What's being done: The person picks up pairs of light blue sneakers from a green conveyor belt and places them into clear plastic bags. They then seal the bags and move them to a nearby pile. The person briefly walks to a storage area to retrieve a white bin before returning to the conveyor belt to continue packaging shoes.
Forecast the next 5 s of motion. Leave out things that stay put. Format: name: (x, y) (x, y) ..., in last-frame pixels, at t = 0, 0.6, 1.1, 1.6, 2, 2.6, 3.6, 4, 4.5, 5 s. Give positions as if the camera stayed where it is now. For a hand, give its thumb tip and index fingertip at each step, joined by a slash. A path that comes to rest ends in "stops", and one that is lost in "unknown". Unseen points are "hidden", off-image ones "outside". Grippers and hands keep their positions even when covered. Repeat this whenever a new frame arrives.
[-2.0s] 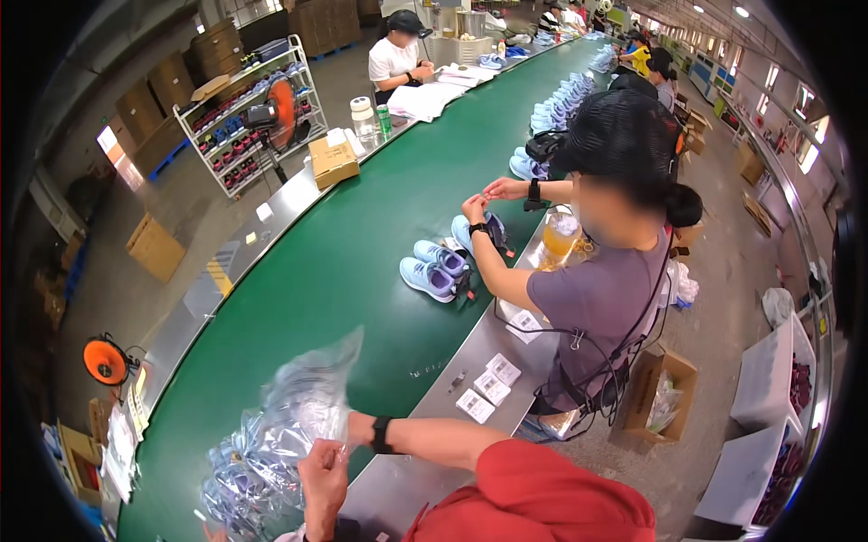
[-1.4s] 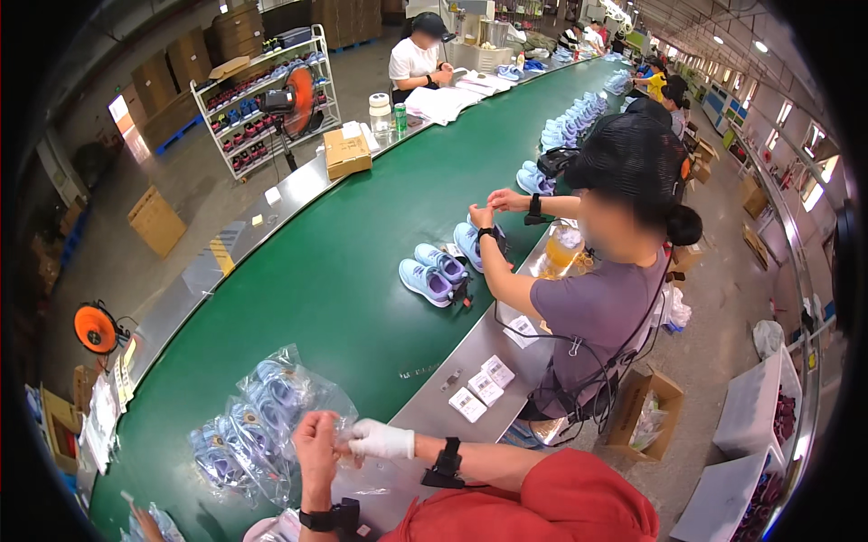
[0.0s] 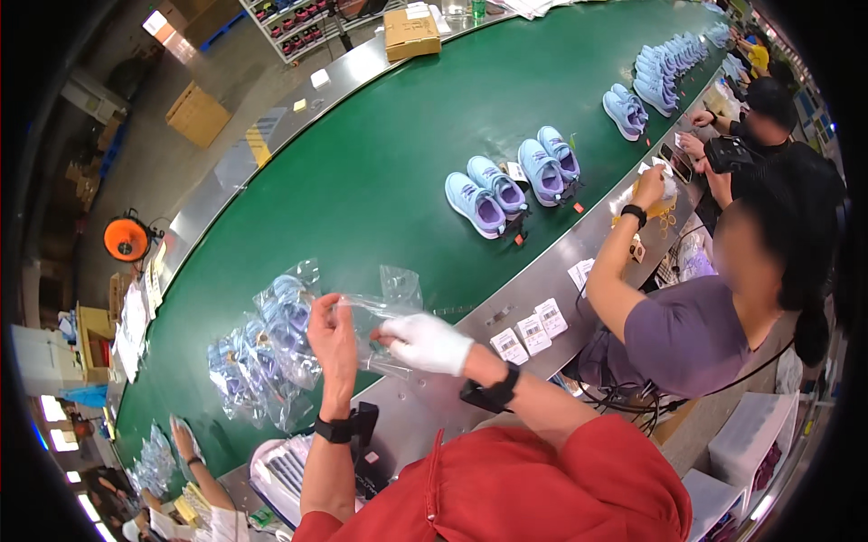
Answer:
pair of light blue sneakers: (484, 196) (477, 195) (406, 318) (403, 364) (410, 318) (328, 302) (309, 293) stops
clear plastic bag: (380, 325) (387, 318) (374, 343) (384, 351) (417, 314) (338, 297) (316, 303) stops
bunch of clear plastic bags: hidden hidden hidden hidden hidden hidden (362, 455) (368, 450) (342, 475) (351, 494)
left hand: (345, 303)/(341, 296) (348, 301)/(343, 293) (323, 294)/(326, 294) (436, 310)/(432, 308) (484, 386)/(487, 378) (411, 355)/(405, 330) (355, 462)/(348, 461) (362, 455)/(362, 455) (338, 489)/(343, 474) (346, 495)/(351, 490)
right hand: (392, 340)/(387, 335) (486, 238)/(493, 221) (470, 313)/(448, 310) (440, 416)/(437, 396) (417, 341)/(413, 333) (331, 332)/(328, 311) (450, 393)/(453, 386) (428, 408)/(430, 402) (362, 491)/(347, 478) (356, 496)/(342, 488)

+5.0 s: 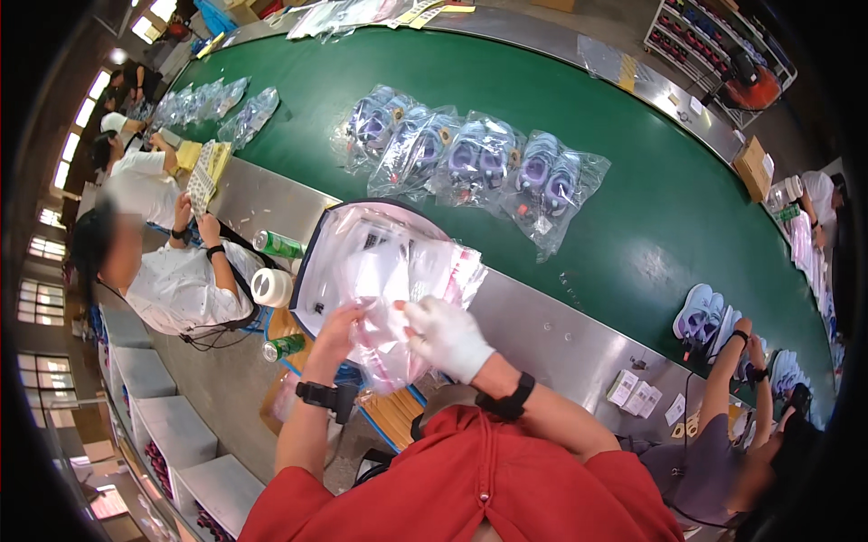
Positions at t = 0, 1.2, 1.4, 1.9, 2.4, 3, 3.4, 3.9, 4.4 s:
pair of light blue sneakers: (698, 313) (698, 313) (698, 313) (698, 313) (697, 308) (696, 333) (673, 340) (669, 324) (626, 234)
bunch of clear plastic bags: (387, 318) (643, 312) (639, 354) (637, 288) (636, 302) (626, 296) (676, 295) (653, 316) (635, 256)
left hand: (366, 310)/(375, 312) (629, 292)/(636, 281) (622, 435)/(645, 432) (640, 251)/(641, 249) (619, 277)/(621, 280) (638, 267)/(646, 259) (677, 325)/(686, 318) (643, 374)/(652, 368) (666, 306)/(663, 300)
right hand: (411, 331)/(408, 311) (646, 351)/(658, 345) (602, 345)/(604, 331) (685, 324)/(678, 315) (673, 327)/(684, 328) (721, 377)/(704, 348) (623, 366)/(629, 360) (635, 345)/(640, 332) (574, 241)/(577, 232)

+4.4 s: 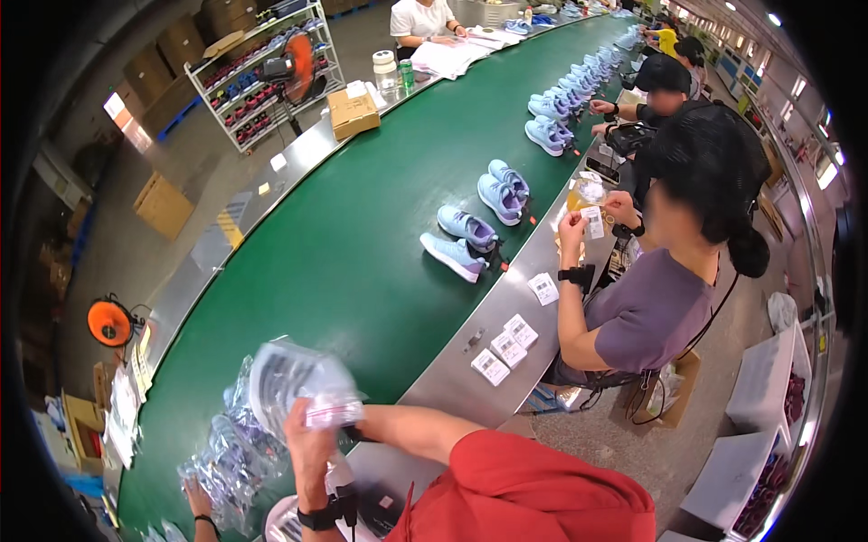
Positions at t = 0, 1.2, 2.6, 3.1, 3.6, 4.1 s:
pair of light blue sneakers: (298, 379) (260, 397) stops
pair of light blue sneakers: (458, 243) (458, 243) (441, 261) (424, 283) (408, 387) (381, 433)
bunch of clear plastic bags: (309, 389) (396, 386) (370, 385) (360, 396) (368, 371) (402, 380)
left hand: (330, 410)/(324, 411) (410, 442)/(407, 434) (341, 397)/(343, 406) (322, 402)/(324, 396) (371, 382)/(370, 370) (400, 383)/(407, 370)
right hand: (299, 423)/(297, 412) (392, 398)/(393, 392) (463, 300)/(459, 287) (421, 306)/(432, 304) (419, 402)/(421, 383) (424, 444)/(421, 428)

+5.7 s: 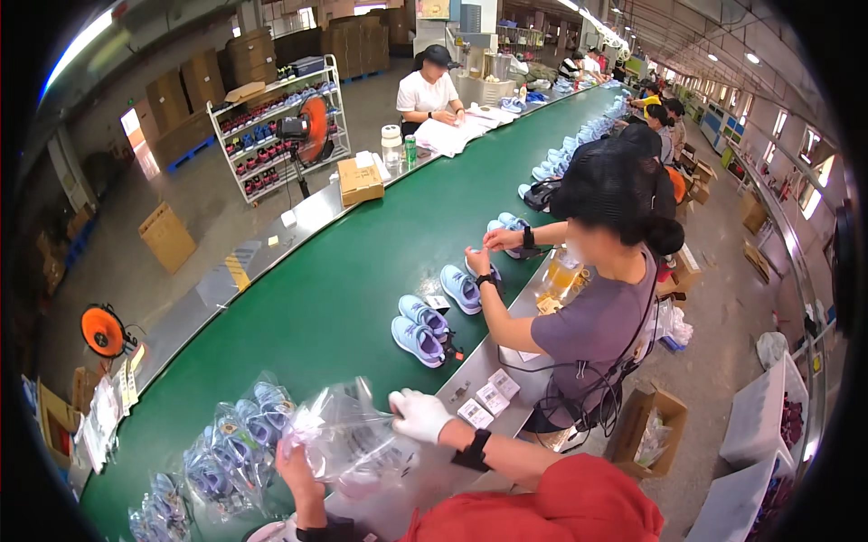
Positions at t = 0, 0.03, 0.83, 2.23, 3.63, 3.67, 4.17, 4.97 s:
pair of light blue sneakers: (420, 331) (420, 331) (420, 331) (381, 403) (295, 400) stops
bunch of clear plastic bags: (346, 436) (346, 438) (321, 440) (349, 399) (359, 425) (363, 425) (404, 405) (387, 393)
left hand: (298, 441)/(296, 433) (299, 441)/(297, 434) (284, 437)/(286, 439) (402, 418)/(403, 405) (340, 426)/(339, 414) (335, 423)/(334, 413) (421, 423)/(423, 415) (355, 390)/(358, 390)
right hand: (396, 415)/(398, 410) (390, 418)/(392, 411) (361, 436)/(354, 435) (418, 465)/(412, 449) (372, 439)/(372, 446) (377, 430)/(379, 438) (413, 434)/(402, 422) (455, 338)/(460, 321)

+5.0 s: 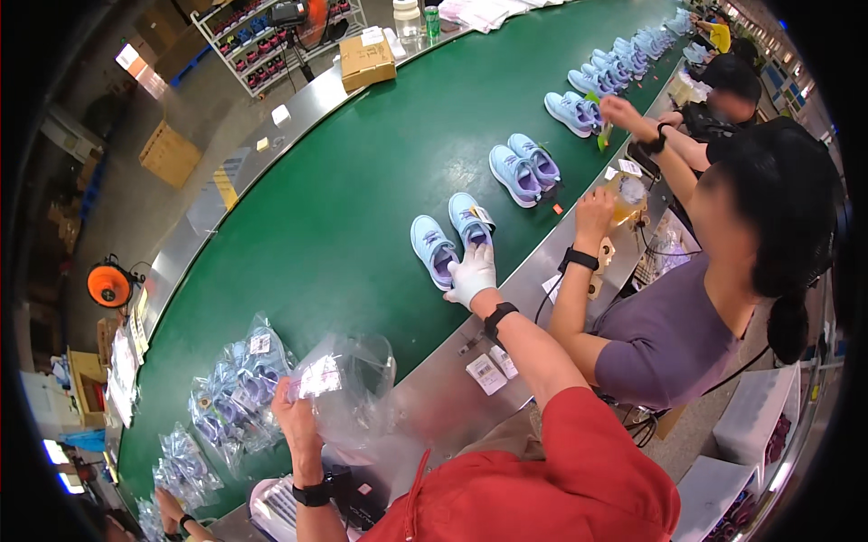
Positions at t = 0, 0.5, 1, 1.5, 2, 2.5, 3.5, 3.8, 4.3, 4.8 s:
pair of light blue sneakers: (452, 240) (402, 286) (363, 366) (397, 364) (309, 341) (269, 347) stops
pair of light blue sneakers: (523, 168) (523, 168) (523, 168) (523, 168) (523, 168) (523, 168) (523, 168) (523, 168) (523, 168) (429, 253)
bunch of clear plastic bags: (342, 386) (339, 388) (328, 391) (378, 400) (314, 369) (377, 402) (390, 370) (396, 382) (361, 370) (358, 382)
left hand: (305, 384)/(307, 385) (297, 387)/(299, 380) (356, 398)/(358, 389) (358, 439)/(358, 428) (321, 419)/(317, 412) (344, 392)/(343, 377) (378, 430)/(373, 432) (400, 435)/(387, 423) (312, 379)/(315, 368) (300, 384)/(306, 381)
right hand: (447, 289)/(457, 266) (441, 295)/(429, 299) (397, 454)/(398, 438) (374, 429)/(375, 411) (304, 387)/(306, 368) (366, 420)/(372, 422) (384, 367)/(388, 353) (396, 362)/(397, 354) (382, 413)/(380, 406) (448, 301)/(451, 270)

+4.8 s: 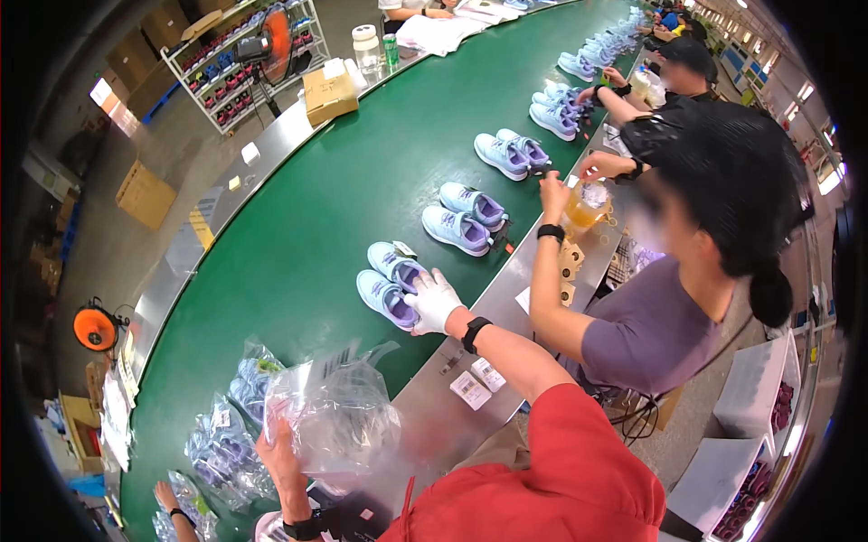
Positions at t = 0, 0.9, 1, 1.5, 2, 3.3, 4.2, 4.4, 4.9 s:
pair of light blue sneakers: (393, 285) (357, 409) (348, 456) (346, 464) (342, 437) (254, 429) stops
pair of light blue sneakers: (464, 218) (464, 218) (464, 218) (464, 218) (464, 218) (464, 218) (412, 259) (417, 261) (368, 364)
bunch of clear plastic bags: (336, 413) (338, 436) (308, 416) (348, 410) (327, 411) (389, 432) (324, 378) (337, 370) (316, 395)
left hand: (281, 419)/(287, 416) (287, 431)/(283, 416) (286, 432)/(283, 413) (363, 408)/(361, 413) (319, 456)/(320, 443) (399, 449)/(404, 440) (295, 378)/(304, 373) (298, 369)/(302, 360) (284, 384)/(290, 373)
right hand: (417, 328)/(416, 298) (398, 375)/(390, 382) (381, 434)/(385, 422) (396, 481)/(388, 471) (314, 457)/(307, 448) (405, 441)/(397, 428) (438, 299)/(440, 278) (448, 299)/(449, 281) (450, 350)/(427, 337)

